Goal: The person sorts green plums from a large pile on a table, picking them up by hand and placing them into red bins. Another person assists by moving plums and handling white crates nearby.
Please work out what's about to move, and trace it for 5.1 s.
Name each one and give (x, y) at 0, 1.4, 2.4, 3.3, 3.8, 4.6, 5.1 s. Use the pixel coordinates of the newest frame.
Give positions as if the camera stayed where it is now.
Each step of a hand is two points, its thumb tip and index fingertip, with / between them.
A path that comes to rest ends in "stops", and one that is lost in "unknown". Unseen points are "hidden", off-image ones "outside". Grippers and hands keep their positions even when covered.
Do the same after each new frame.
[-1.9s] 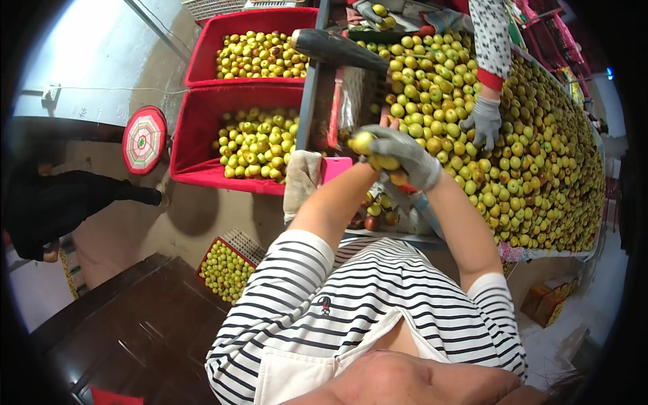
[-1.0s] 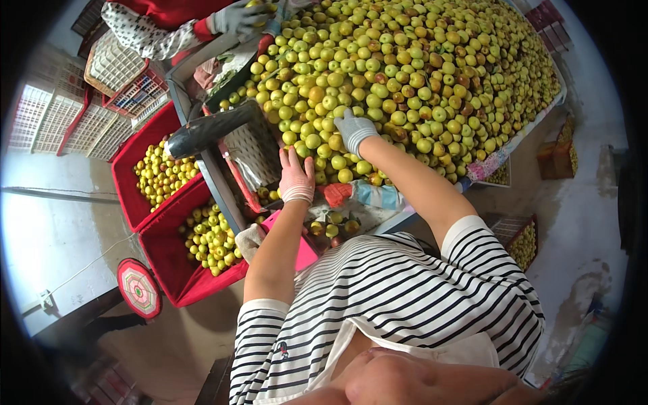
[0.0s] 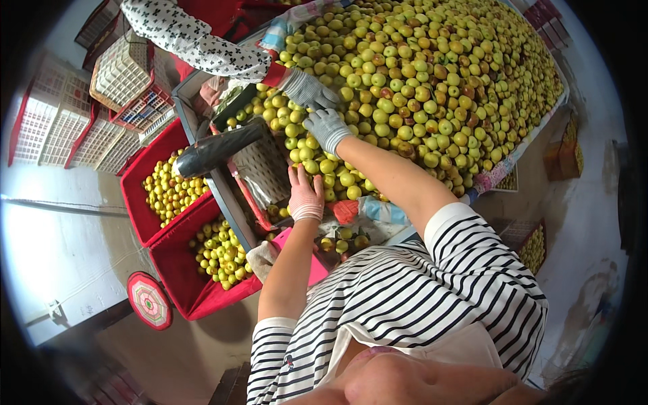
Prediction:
handful of yellow-green plums: hidden hidden (349, 134) (368, 208) (368, 209) (289, 252) (283, 212)
left hand: (319, 176)/(299, 164) (313, 173)/(293, 163) (295, 178)/(283, 172) (342, 180)/(339, 157) (290, 175)/(278, 164) (260, 244)/(290, 234) (280, 201)/(284, 197)
right hand: (317, 130)/(311, 122) (376, 126)/(371, 105) (347, 143)/(350, 127) (363, 216)/(362, 203) (364, 214)/(363, 204) (374, 189)/(356, 173) (321, 181)/(310, 159)

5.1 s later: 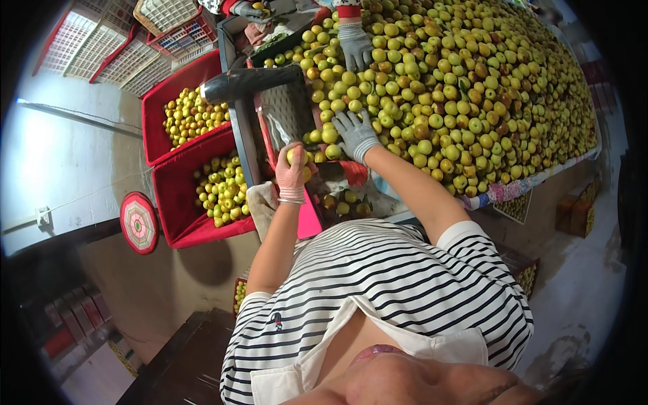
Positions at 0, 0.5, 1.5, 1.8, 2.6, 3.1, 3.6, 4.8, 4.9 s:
handful of yellow-green plums: (296, 158) (294, 144) (296, 142) (300, 144) (297, 140) (301, 143) (296, 142) (298, 135) (297, 136)
left hand: (296, 146)/(301, 144) (304, 136)/(292, 133) (307, 133)/(299, 132) (309, 137)/(299, 135) (307, 132)/(296, 132) (296, 120)/(301, 128) (283, 121)/(302, 130) (278, 117)/(302, 119) (278, 117)/(301, 119)
right hand: (340, 142)/(335, 118) (316, 133)/(315, 112) (333, 128)/(328, 104) (354, 66)/(354, 49) (339, 160)/(330, 139) (346, 133)/(338, 119) (332, 124)/(332, 117) (373, 117)/(376, 108) (377, 119)/(379, 117)

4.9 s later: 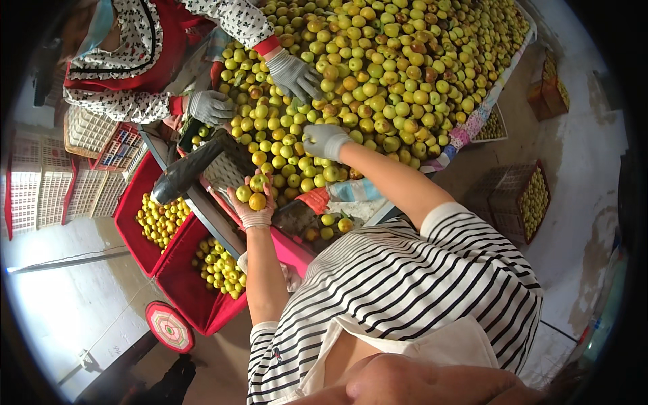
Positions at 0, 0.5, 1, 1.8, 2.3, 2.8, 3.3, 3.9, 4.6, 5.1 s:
handful of yellow-green plums: (252, 193) (252, 192) (252, 192) (252, 193) (253, 193) (260, 189) (235, 232) (214, 271) (231, 274) hidden
handful of green plums: hidden hidden (393, 131) (432, 145) (405, 130) (320, 189) hidden hidden hidden hidden
left hand: (227, 186)/(247, 177) (227, 185)/(248, 178) (226, 185)/(248, 179) (226, 186)/(246, 180) (228, 185)/(248, 179) (233, 184)/(252, 178) (234, 200)/(245, 183) (198, 279)/(203, 264) (218, 278)/(227, 268) (230, 261)/(224, 254)
right hand: (311, 138)/(313, 134) (394, 135)/(396, 119) (377, 133)/(386, 125) (427, 141)/(426, 139) (395, 136)/(410, 121) (304, 174)/(305, 191) (173, 285)/(170, 283) outside (410, 177)/(401, 181) (348, 178)/(330, 181)

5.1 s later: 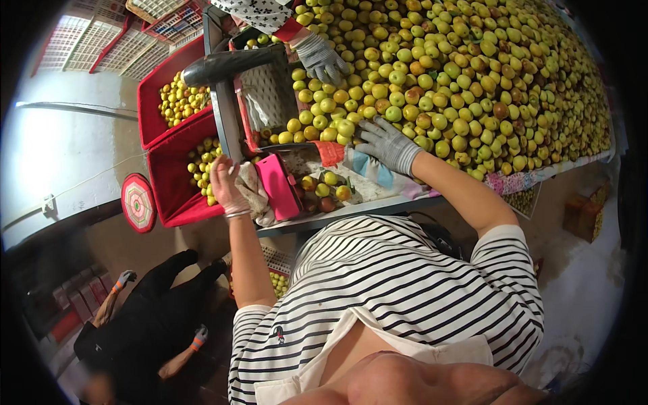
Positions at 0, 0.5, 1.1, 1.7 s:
left hand: (221, 165)/(220, 156) (298, 116)/(292, 102) (323, 118)/(310, 95) (305, 116)/(294, 92)
right hand: (374, 152)/(356, 144) (319, 119)/(310, 99) (406, 165)/(411, 131) (322, 103)/(320, 76)

